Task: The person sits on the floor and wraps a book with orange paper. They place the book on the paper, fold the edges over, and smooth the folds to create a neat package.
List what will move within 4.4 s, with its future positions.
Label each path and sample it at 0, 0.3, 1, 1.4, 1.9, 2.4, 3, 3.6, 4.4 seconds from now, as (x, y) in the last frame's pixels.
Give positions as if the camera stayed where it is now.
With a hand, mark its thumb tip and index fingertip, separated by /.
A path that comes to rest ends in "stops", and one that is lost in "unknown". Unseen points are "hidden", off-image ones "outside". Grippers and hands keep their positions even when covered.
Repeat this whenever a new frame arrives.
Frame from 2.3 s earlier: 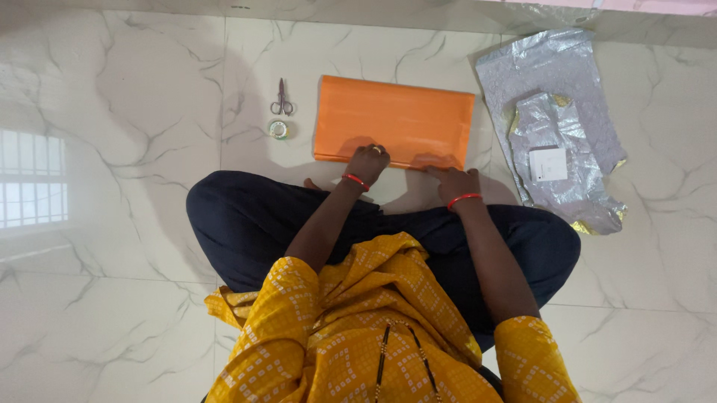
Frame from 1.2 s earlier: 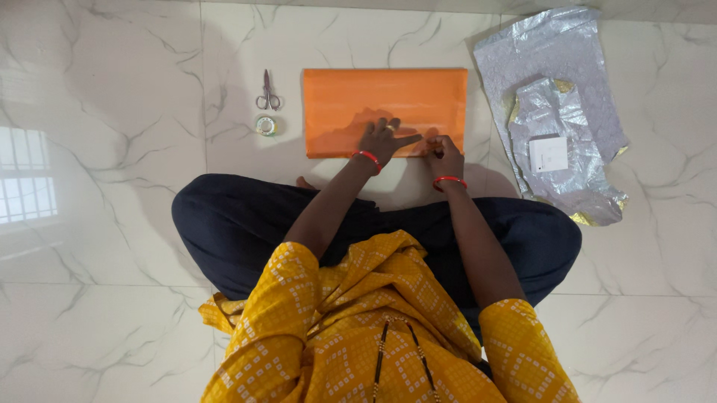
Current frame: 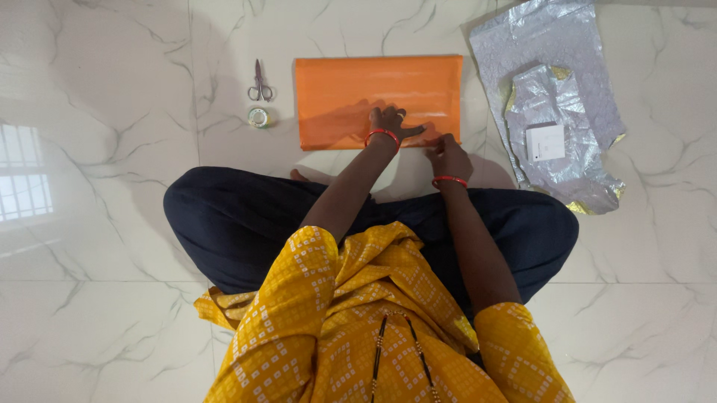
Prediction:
left hand: (396, 136)/(424, 126) (399, 142)/(422, 129) (405, 139)/(422, 124) (408, 138)/(420, 125) (410, 136)/(421, 126) (396, 134)/(422, 115) (403, 136)/(418, 112) (410, 121)/(415, 108) (393, 122)/(398, 111)
right hand: (426, 152)/(438, 146) (423, 144)/(429, 140) (426, 148)/(428, 148) (423, 149)/(424, 152) (431, 155)/(441, 146) (421, 173)/(426, 135) (420, 175)/(421, 133) (420, 173)/(423, 133) (440, 148)/(446, 129)

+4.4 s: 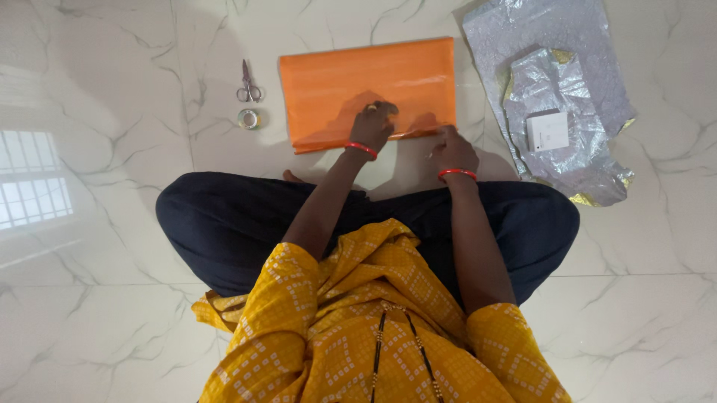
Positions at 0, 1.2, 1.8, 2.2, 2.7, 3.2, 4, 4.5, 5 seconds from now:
book wrapped in orange paper: (369, 95) (377, 105) (361, 102) (362, 98) (339, 92) (379, 95) (407, 78) (403, 78) (398, 69)
left hand: (390, 123)/(394, 112) (349, 132)/(326, 88) (360, 141)/(370, 121) (359, 143)/(367, 113) (371, 152)/(370, 147) (378, 159)/(380, 151) (359, 128)/(354, 137) (358, 131)/(349, 124) (346, 134)/(353, 120)
right hand: (438, 147)/(442, 128) (444, 121)/(449, 124) (431, 132)/(434, 127) (413, 145)/(411, 143) (429, 126)/(412, 142) (429, 125)/(435, 123) (419, 141)/(431, 130) (421, 145)/(435, 139) (422, 150)/(425, 137)

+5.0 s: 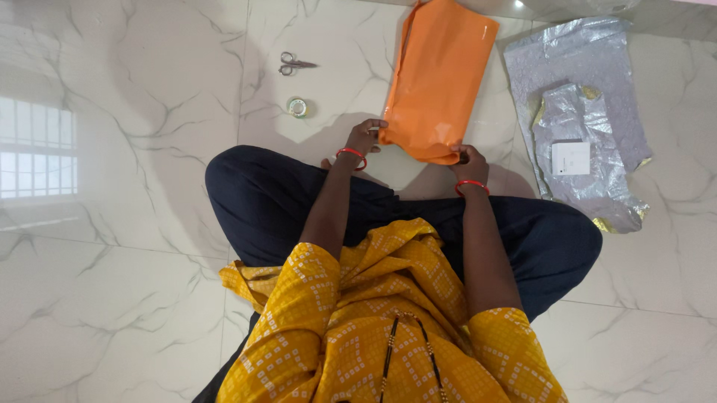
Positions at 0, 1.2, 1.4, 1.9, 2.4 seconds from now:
book wrapped in orange paper: (438, 82) (430, 96) (424, 92) (416, 81) (420, 82)
left hand: (377, 137)/(385, 125) (387, 146)/(382, 140) (384, 141)/(379, 142) (372, 128)/(368, 129) (377, 131)/(368, 132)
right hand: (450, 163)/(454, 151) (449, 161)/(462, 162) (455, 157)/(463, 156) (450, 148)/(449, 146) (448, 154)/(451, 144)

